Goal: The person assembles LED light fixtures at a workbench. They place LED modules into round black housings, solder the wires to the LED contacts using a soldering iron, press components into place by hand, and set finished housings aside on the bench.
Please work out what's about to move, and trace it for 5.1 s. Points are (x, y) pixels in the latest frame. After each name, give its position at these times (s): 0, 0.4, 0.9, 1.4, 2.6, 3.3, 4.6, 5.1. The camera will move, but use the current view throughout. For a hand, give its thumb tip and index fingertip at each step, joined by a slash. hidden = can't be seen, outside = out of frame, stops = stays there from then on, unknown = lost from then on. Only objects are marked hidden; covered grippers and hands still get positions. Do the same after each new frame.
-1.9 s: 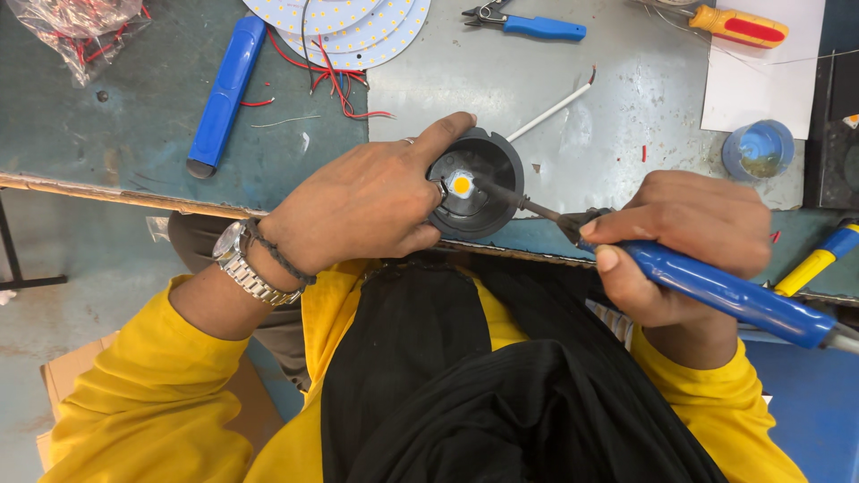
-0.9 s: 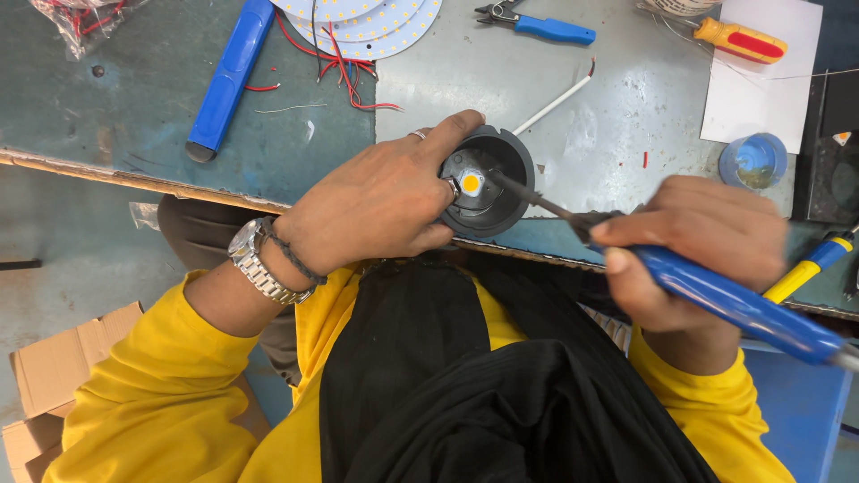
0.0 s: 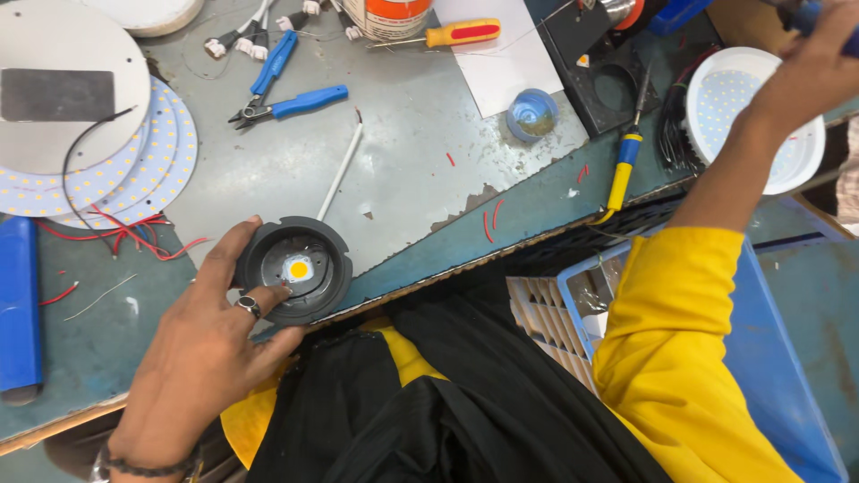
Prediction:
round black LED housing with white cable: (295, 271) (313, 258) (309, 256) (331, 249) (340, 248) (338, 247) (336, 246) (325, 255)
left hand: (295, 334)/(279, 289) (315, 323)/(296, 288) (325, 318)/(297, 265) (333, 301)/(306, 286) (342, 306)/(317, 284) (346, 300)/(326, 268) (342, 299)/(327, 270) (343, 315)/(257, 245)
right hand: outside (665, 27)/(648, 33) (349, 275)/(335, 253) (378, 256)/(357, 247) (371, 279)/(337, 250) (379, 276)/(331, 249) (374, 275)/(324, 253) (348, 255)/(339, 244)

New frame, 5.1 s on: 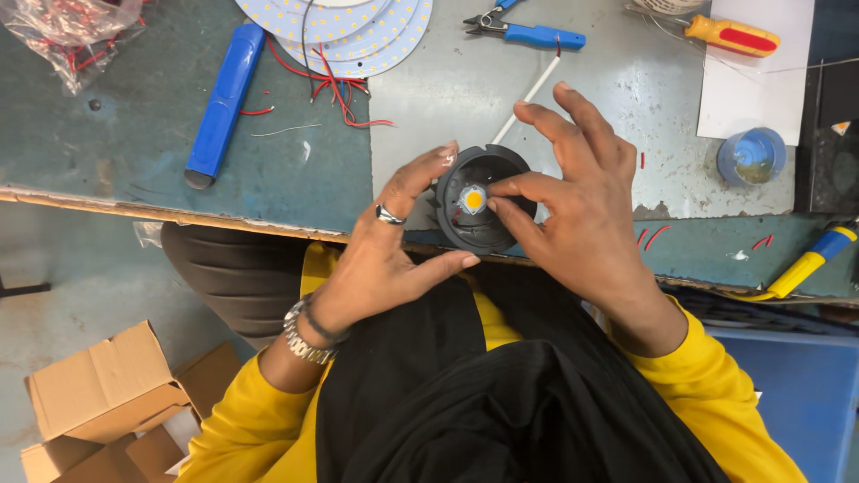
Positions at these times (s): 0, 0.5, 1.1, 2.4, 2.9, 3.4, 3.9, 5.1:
left hand: (471, 263)/(446, 161) (486, 261)/(457, 155) (488, 255)/(533, 184) (483, 255)/(525, 180) (475, 259)/(518, 183) (481, 260)/(517, 177) (478, 258)/(517, 177) (492, 260)/(520, 188)
right hand: (497, 210)/(498, 196) (502, 241)/(485, 217) (500, 247)/(488, 210) (499, 249)/(489, 214) (500, 250)/(488, 216) (485, 261)/(486, 219) (482, 252)/(474, 198) (661, 182)/(609, 142)

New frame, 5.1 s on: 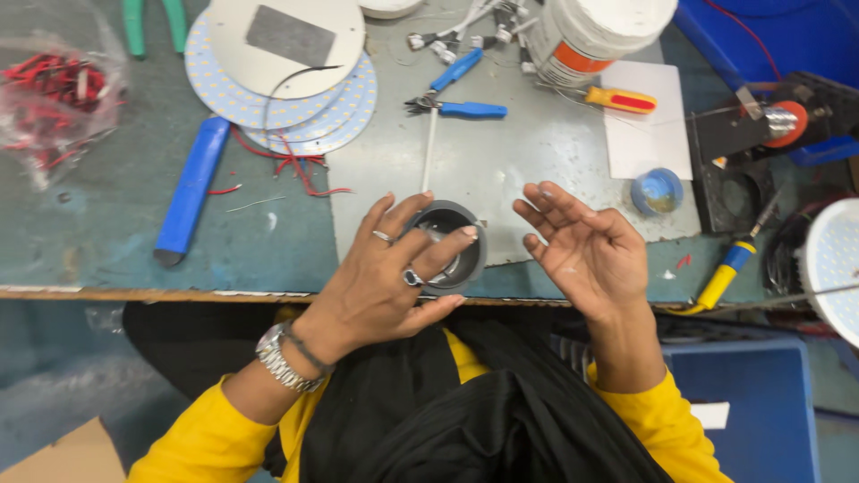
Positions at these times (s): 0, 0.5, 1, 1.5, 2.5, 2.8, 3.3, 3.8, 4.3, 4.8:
green patterned cloth: hidden hidden hidden hidden (493, 278) (492, 274) (477, 276) (405, 317) (356, 358) (279, 430)
left hand: (457, 299)/(471, 231) (274, 206)/(285, 163) (263, 268)/(267, 230) (366, 370)/(386, 346) (487, 247)/(502, 245) (490, 260)/(496, 272) (462, 257)/(471, 254) (404, 310)/(412, 303) (350, 357)/(326, 337) (253, 414)/(221, 399)
right hand: (592, 214)/(544, 185) (600, 215)/(557, 183) (598, 256)/(566, 230) (534, 346)/(520, 333) (454, 258)/(463, 239) (470, 268)/(479, 245) (440, 275)/(449, 240) (412, 322)/(397, 287) (412, 346)/(400, 319) (511, 339)/(518, 336)

